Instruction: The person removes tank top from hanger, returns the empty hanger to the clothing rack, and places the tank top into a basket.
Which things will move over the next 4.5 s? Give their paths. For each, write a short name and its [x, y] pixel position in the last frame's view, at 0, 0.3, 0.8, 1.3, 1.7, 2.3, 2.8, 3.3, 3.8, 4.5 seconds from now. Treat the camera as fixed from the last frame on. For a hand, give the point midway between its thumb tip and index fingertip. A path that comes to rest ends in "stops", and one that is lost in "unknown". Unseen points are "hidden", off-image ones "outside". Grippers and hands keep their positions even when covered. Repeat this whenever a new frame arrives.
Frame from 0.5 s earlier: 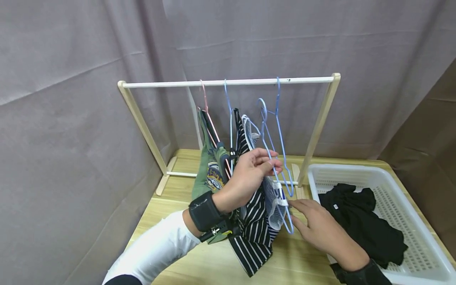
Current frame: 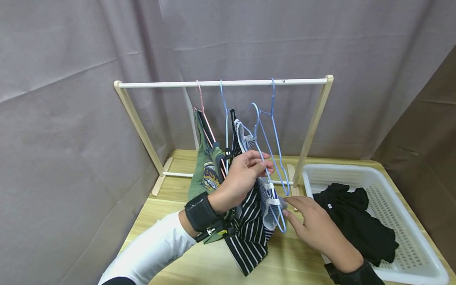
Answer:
blue and white striped tank top: [266, 198] [268, 200] [268, 204] [269, 204] [269, 206] [269, 208] [269, 208] [264, 204] [262, 205] [266, 206]
light blue hanger: [263, 160] [264, 163] [266, 167] [266, 167] [266, 168] [263, 167] [261, 163] [260, 163] [258, 166] [252, 179]
left hand: [276, 160] [277, 164] [280, 168] [278, 166] [277, 165] [275, 164] [275, 158] [272, 154] [271, 159] [265, 172]
right hand: [290, 204] [292, 202] [286, 201] [286, 204] [287, 206] [287, 212] [289, 227] [284, 235] [283, 231] [275, 217]

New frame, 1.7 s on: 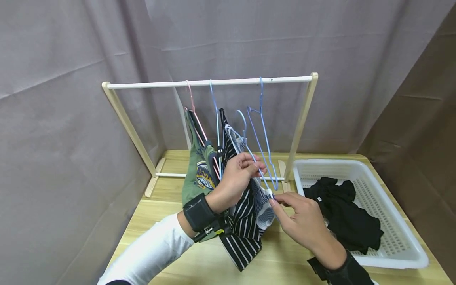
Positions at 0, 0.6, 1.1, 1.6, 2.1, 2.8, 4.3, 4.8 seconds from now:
blue and white striped tank top: [261, 201] [260, 203] [261, 203] [255, 199] [254, 200] [258, 202] [253, 197] [253, 195]
light blue hanger: [256, 165] [254, 163] [252, 160] [251, 160] [249, 163] [243, 175] [234, 192] [232, 192]
left hand: [268, 162] [266, 160] [265, 155] [262, 151] [261, 155] [256, 168] [245, 198] [244, 197]
right hand: [277, 201] [278, 206] [280, 220] [276, 229] [275, 225] [267, 212] [256, 154] [261, 154]

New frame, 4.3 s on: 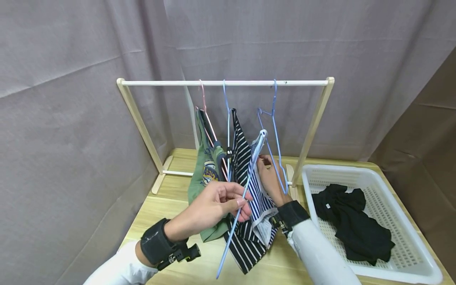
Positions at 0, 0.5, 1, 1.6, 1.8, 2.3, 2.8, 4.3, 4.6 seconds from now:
light blue hanger: [244, 194] [242, 194] [243, 194] [239, 192] [239, 192] [238, 187] [235, 185] [242, 162] [242, 145]
left hand: [256, 200] [254, 200] [253, 202] [251, 198] [251, 198] [251, 191] [248, 188] [255, 158] [255, 140]
right hand: [265, 157] [270, 157] [272, 155] [273, 167] [270, 179] [260, 208] [262, 219] stops

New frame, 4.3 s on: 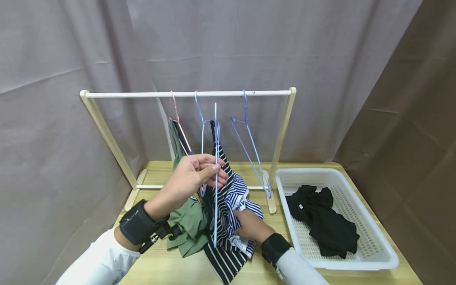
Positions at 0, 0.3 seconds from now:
light blue hanger: [217, 170] [216, 153]
left hand: [229, 165] [229, 148]

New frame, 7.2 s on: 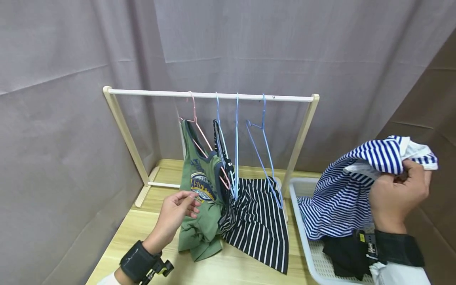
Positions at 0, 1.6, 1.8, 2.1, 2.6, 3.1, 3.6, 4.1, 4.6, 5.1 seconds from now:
left hand: [205, 195] [203, 200] [203, 200] [205, 200] [206, 199] [206, 199] [208, 198] [212, 192] [218, 184] [222, 151]

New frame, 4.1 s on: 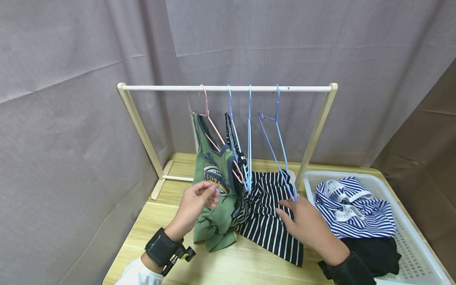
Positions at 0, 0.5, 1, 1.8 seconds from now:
left hand: [225, 186] [231, 178] [235, 145] unknown
right hand: [285, 206] [274, 217] [275, 217] unknown

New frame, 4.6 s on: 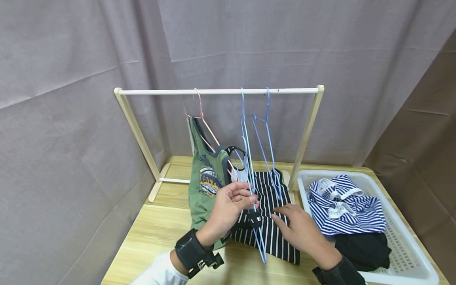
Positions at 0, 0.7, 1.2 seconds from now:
right hand: [279, 212] [278, 211] [266, 211]

